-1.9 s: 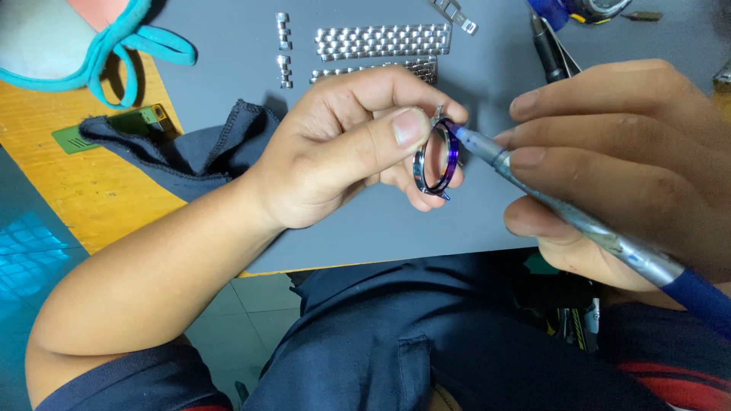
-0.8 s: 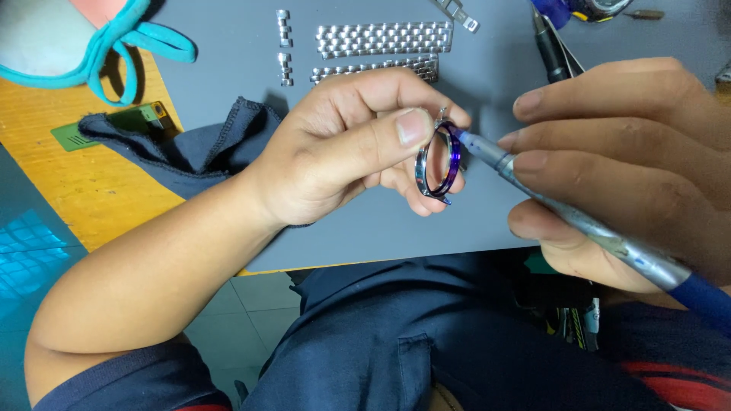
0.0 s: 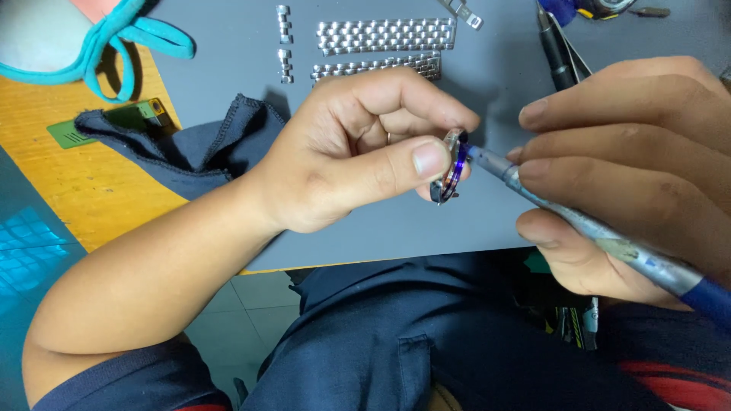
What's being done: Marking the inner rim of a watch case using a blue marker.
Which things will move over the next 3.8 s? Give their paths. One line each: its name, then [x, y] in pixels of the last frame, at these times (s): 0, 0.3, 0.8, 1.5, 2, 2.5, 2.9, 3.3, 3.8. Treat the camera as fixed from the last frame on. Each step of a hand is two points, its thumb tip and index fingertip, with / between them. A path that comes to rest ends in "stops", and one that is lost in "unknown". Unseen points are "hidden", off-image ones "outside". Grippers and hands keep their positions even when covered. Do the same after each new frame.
left hand: [434, 160]/[464, 132] [435, 181]/[468, 124] [432, 180]/[466, 117] [431, 186]/[462, 116] [429, 187]/[459, 116] [429, 191]/[461, 118] [429, 194]/[460, 118] stops
right hand: [502, 221]/[531, 186] [508, 221]/[526, 193] [506, 219]/[539, 183] [517, 230]/[536, 195] [521, 229]/[533, 198] [510, 239]/[526, 201] [512, 227]/[532, 194] [505, 230]/[525, 197] [513, 219]/[528, 183]

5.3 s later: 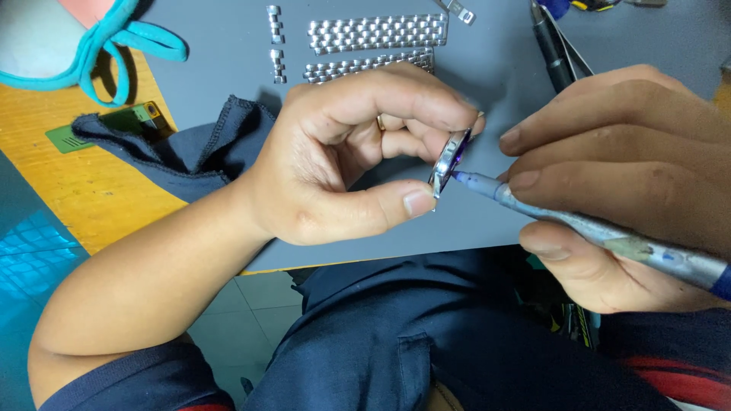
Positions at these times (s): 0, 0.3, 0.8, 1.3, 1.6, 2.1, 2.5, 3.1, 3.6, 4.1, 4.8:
steel watch case ring: [450, 162] [449, 163] [449, 161] [452, 163] [453, 169] [455, 177] [456, 150] [458, 166] [458, 176] [452, 150] [447, 137]
blue marker pen: [597, 233] [597, 231] [600, 220] [597, 227] [599, 225] [599, 232] [652, 123] [588, 135] [571, 150] [681, 154] [634, 192]
left hand: [423, 202]/[457, 118] [427, 202]/[457, 123] [427, 203]/[458, 121] [430, 206]/[461, 126] [434, 209]/[461, 130] [438, 218]/[465, 142] [436, 203]/[390, 45] [459, 201]/[454, 129] [464, 227]/[462, 121] [467, 188]/[451, 111] [469, 173]/[450, 85]
right hand: [506, 228]/[523, 201] [502, 223]/[522, 198] [502, 210]/[525, 188] [498, 233]/[526, 194] [502, 228]/[528, 195] [502, 237]/[522, 197] [643, 129]/[600, 165] [471, 207]/[537, 159] [467, 212]/[524, 184] [619, 103]/[556, 101] [515, 188]/[536, 141]

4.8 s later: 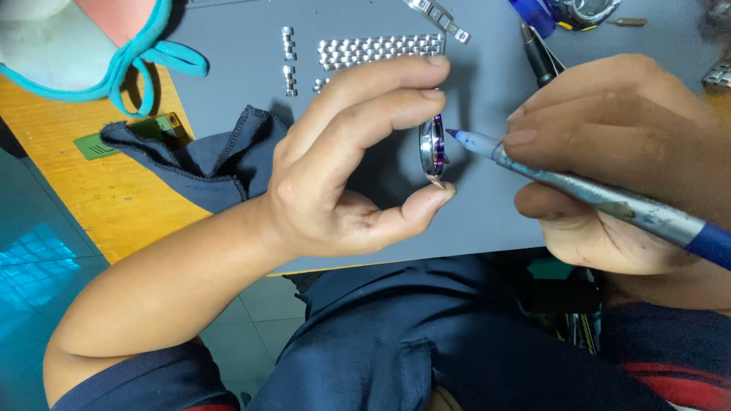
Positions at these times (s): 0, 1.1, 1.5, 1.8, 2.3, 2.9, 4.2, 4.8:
steel watch case ring: [432, 148] [435, 154] [436, 158] [439, 161] [440, 166] [444, 165] [458, 193] [422, 165]
blue marker pen: [600, 198] [596, 203] [597, 205] [600, 209] [601, 204] [604, 202] [569, 162] [643, 177]
left hand: [455, 182]/[431, 102] [455, 183]/[438, 113] [459, 185]/[442, 113] [458, 185]/[446, 123] [458, 187]/[447, 130] [461, 188]/[455, 128] [464, 206]/[439, 202] [383, 178]/[454, 108]
right hand: [495, 196]/[512, 152] [484, 193]/[499, 154] [484, 201]/[500, 157] [485, 215]/[505, 169] [488, 207]/[506, 164] [491, 208]/[509, 168] [475, 192]/[508, 194] [508, 224]/[592, 184]

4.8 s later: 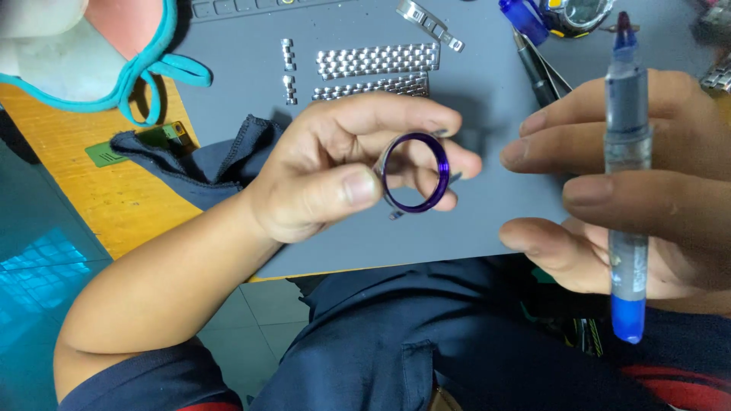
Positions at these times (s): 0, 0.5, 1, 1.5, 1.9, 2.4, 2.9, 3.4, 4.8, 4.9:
steel watch case ring: [415, 172] [411, 181] [424, 181] [429, 199] [465, 176] [459, 170] [445, 173] [427, 184] stops
blue marker pen: [627, 183] [588, 151] [530, 146] [507, 173] [556, 141] [543, 138] [597, 147] [609, 185] [589, 238] [588, 239]
left hand: [377, 185]/[445, 118] [375, 133]/[461, 159] [392, 147]/[456, 150] [407, 166]/[460, 181] [439, 243]/[416, 114] [432, 207]/[428, 128] [419, 207]/[422, 135] [386, 177]/[442, 135] [387, 175]/[440, 141] [384, 173]/[442, 142]
right hand: [502, 228]/[575, 190] [477, 245]/[531, 175] [460, 249]/[472, 171] [436, 247]/[469, 198] [468, 249]/[500, 161] [469, 246]/[492, 143] [479, 268]/[557, 109] [636, 208]/[610, 160] [534, 246]/[544, 217] [529, 248]/[545, 219]

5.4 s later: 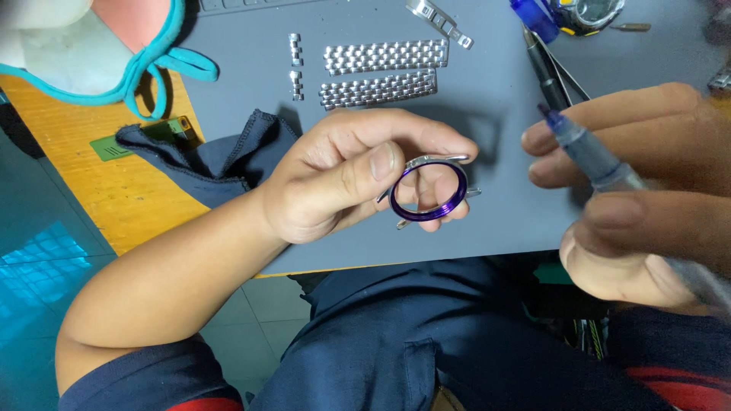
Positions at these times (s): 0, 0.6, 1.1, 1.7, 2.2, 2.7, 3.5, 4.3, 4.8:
steel watch case ring: [428, 188] [430, 191] [433, 192] [434, 196] [439, 207] [451, 193] [463, 200] [454, 212] [442, 215]
blue marker pen: [640, 205] [632, 212] [631, 215] [558, 200] [563, 202] [582, 180] [586, 232] [567, 252] [556, 213]
left hand: [391, 162]/[458, 152] [391, 170]/[458, 144] [395, 187]/[447, 146] [389, 160]/[458, 152] [400, 155]/[467, 173] [407, 141]/[440, 166] [454, 247]/[465, 149] [459, 225]/[458, 167] [452, 254]/[454, 172]
right hand: [563, 247]/[586, 225] [561, 204]/[595, 188] [553, 205]/[598, 197] [476, 240]/[497, 203] [488, 243]/[506, 203] [508, 219]/[534, 150] [488, 269]/[547, 251] [478, 269]/[543, 296] [476, 249]/[515, 217]

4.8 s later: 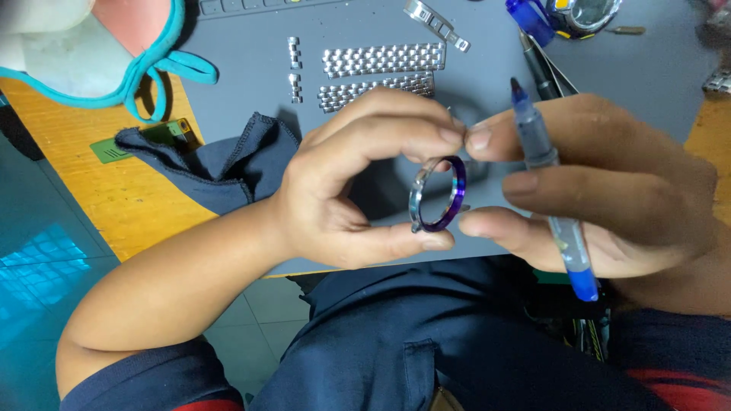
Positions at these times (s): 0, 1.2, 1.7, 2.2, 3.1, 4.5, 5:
steel watch case ring: [437, 194] [437, 157] [440, 178] [440, 188] [437, 186] [433, 176] [434, 176]
blue marker pen: [554, 192] [621, 196] [617, 218] [618, 227] [605, 251] [572, 267] [569, 268]
left hand: [448, 236]/[449, 147] [449, 188]/[422, 121] [440, 225]/[440, 132] [419, 236]/[459, 158] [419, 244]/[450, 147] [419, 239]/[439, 142] [420, 238]/[441, 140]
right hand: [473, 232]/[513, 195] [550, 209]/[584, 220] [581, 216]/[573, 183] [564, 184]/[490, 170] [557, 241]/[575, 219] [505, 273]/[523, 240] [498, 275]/[522, 239]

